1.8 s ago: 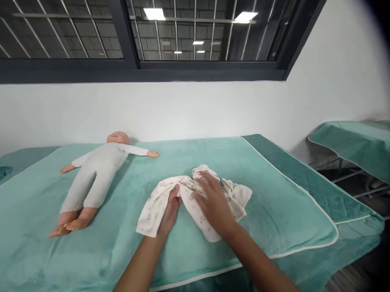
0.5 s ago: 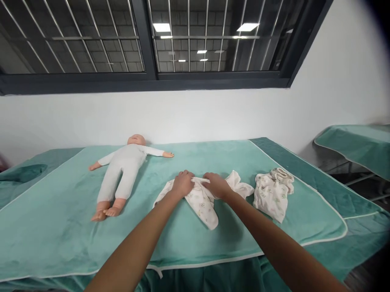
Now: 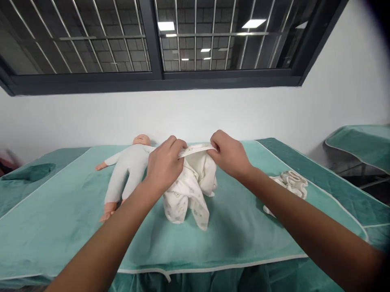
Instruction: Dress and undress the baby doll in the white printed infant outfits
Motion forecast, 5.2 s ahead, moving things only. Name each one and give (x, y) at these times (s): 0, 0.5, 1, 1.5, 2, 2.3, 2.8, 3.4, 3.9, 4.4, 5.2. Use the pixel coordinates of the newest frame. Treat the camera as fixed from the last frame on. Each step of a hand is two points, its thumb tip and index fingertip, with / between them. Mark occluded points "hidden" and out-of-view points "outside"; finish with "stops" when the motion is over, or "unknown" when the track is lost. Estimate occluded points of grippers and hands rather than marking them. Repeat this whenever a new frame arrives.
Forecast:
white printed baby shirt: (192, 178) (192, 187) (197, 198) (197, 200) (195, 185) (195, 180) (197, 172) (200, 176) (190, 178) (190, 191) (196, 194)
left hand: (178, 153)/(185, 149) (153, 158)/(162, 151) (151, 172)/(150, 172) (186, 182)/(188, 182) (185, 170)/(182, 167) (181, 165)/(179, 161) (185, 163)/(181, 159) (193, 170)/(193, 164) (191, 192)/(192, 192) (169, 201)/(173, 201) (173, 210)/(173, 208)
right hand: (213, 150)/(214, 150) (233, 156)/(228, 151) (250, 166)/(245, 168) (202, 181)/(200, 180) (202, 170)/(205, 160) (200, 168)/(203, 158) (203, 163)/(206, 155) (202, 167)/(202, 160) (193, 178)/(194, 170) (216, 202)/(213, 197) unknown

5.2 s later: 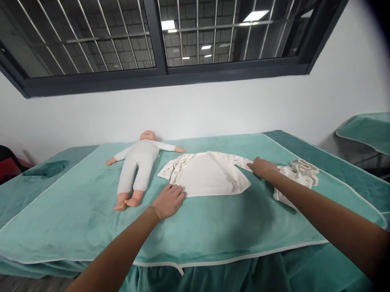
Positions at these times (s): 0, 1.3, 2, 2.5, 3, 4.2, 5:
baby doll with white cloth body: (143, 154) (143, 154) (143, 154) (143, 154) (143, 154) (143, 157) (206, 169)
left hand: (183, 198)/(182, 196) (157, 174)/(156, 166) (161, 165)/(164, 163) (169, 177)/(172, 172) (164, 181)/(169, 175) (134, 157)/(139, 157) (204, 172)/(200, 168)

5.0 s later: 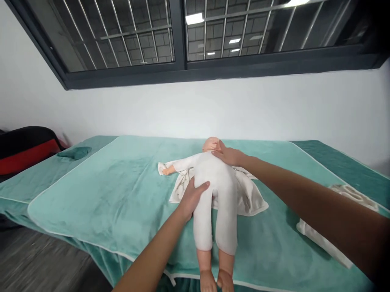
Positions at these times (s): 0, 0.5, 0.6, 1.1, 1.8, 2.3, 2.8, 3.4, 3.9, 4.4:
white printed baby shirt: (244, 195) (244, 195) (244, 195) (195, 187) (194, 187) (194, 186) (246, 193) (205, 176) (199, 178) (200, 175)
baby doll with white cloth body: (214, 177) (216, 175) (216, 173) (230, 175) (227, 174) (226, 175) (219, 169) (217, 173) stops
right hand: (213, 150)/(219, 141) (178, 169)/(181, 165) (180, 168)/(182, 165) (190, 163)/(195, 161) (191, 163)/(193, 162) (249, 160)/(246, 161) (237, 163)/(235, 160) (231, 165)/(228, 162) stops

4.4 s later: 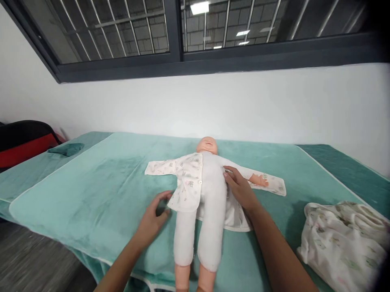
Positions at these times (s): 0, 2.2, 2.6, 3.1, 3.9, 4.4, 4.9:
white printed baby shirt: (190, 182) (235, 195) (240, 196) (224, 173) (198, 184) (196, 186) (200, 185)
baby doll with white cloth body: (206, 178) (198, 176) (195, 174) (201, 184) stops
left hand: (168, 207)/(170, 193) (228, 161)/(234, 158) (227, 167)/(229, 160) (215, 151)/(221, 152) (183, 165)/(187, 163) (170, 199)/(173, 202) (178, 177)/(179, 172)
right hand: (225, 174)/(223, 169) (258, 163)/(246, 167) (262, 166)/(250, 164) (231, 204)/(223, 181) (229, 221)/(226, 210) (222, 227)/(220, 227) (228, 182)/(225, 182)

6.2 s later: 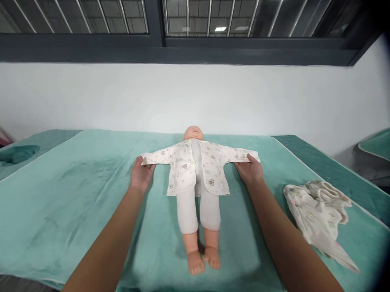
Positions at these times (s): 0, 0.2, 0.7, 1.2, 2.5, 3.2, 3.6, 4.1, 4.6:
white printed baby pants: (317, 214) (317, 214) (317, 214) (304, 208) hidden outside outside (174, 234) (186, 233)
left hand: (142, 156)/(143, 155) (141, 156)/(140, 153) (158, 188)/(159, 177) (172, 211)/(175, 203) unknown
right hand: (246, 154)/(244, 148) (251, 163)/(254, 157) (256, 235)/(256, 216) (308, 202)/(316, 206) unknown

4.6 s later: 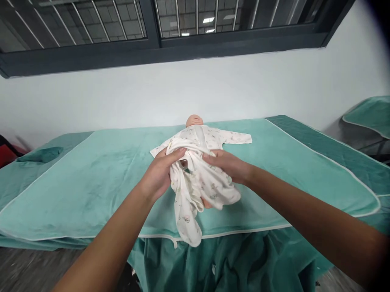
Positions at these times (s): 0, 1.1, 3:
white printed baby pants: (198, 182) (214, 216) (208, 158)
left hand: (188, 149)/(191, 147) (217, 191)/(220, 190) (209, 137)/(214, 131)
right hand: (202, 160)/(193, 165) (228, 195)/(227, 200) (220, 136)/(215, 135)

